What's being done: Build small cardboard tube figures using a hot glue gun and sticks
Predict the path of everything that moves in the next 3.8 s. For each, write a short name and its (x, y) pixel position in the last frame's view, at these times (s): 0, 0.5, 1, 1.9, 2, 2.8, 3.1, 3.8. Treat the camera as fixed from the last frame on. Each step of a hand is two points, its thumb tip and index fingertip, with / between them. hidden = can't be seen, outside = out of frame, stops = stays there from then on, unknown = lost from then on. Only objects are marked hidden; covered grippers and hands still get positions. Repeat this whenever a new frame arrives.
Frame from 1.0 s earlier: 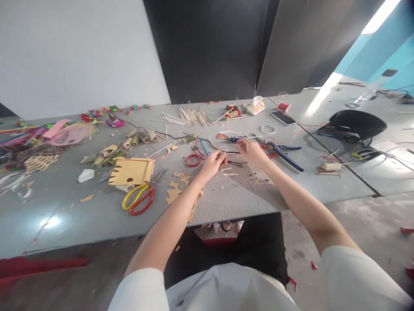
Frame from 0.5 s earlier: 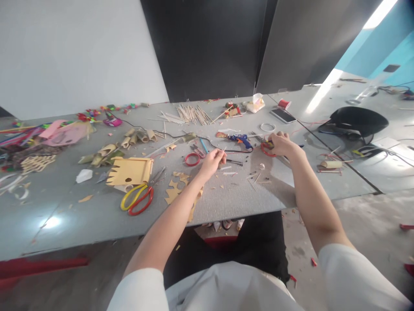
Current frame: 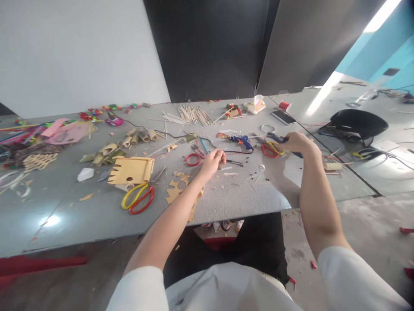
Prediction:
blue-handled cutting pliers: (260, 152) (231, 155) (229, 155) (233, 163) (232, 162) (236, 159) stops
small tube figure with sticks: (222, 157) (218, 157) (218, 157) (216, 157) (217, 157) (212, 153) stops
left hand: (223, 148)/(224, 159) (217, 146)/(219, 156) (218, 146)/(220, 156) (216, 145)/(219, 156) (216, 144)/(219, 156) (219, 147)/(219, 150) (218, 147)/(218, 151) (215, 146)/(214, 151)

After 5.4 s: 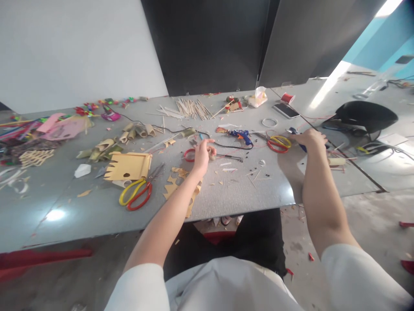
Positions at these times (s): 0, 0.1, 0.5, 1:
left hand: (206, 136)/(214, 142) (202, 135)/(213, 142) (193, 134)/(205, 138) (199, 134)/(210, 139)
right hand: (280, 127)/(288, 134) (284, 128)/(292, 134) (248, 137)/(247, 135) (223, 152)/(224, 153)

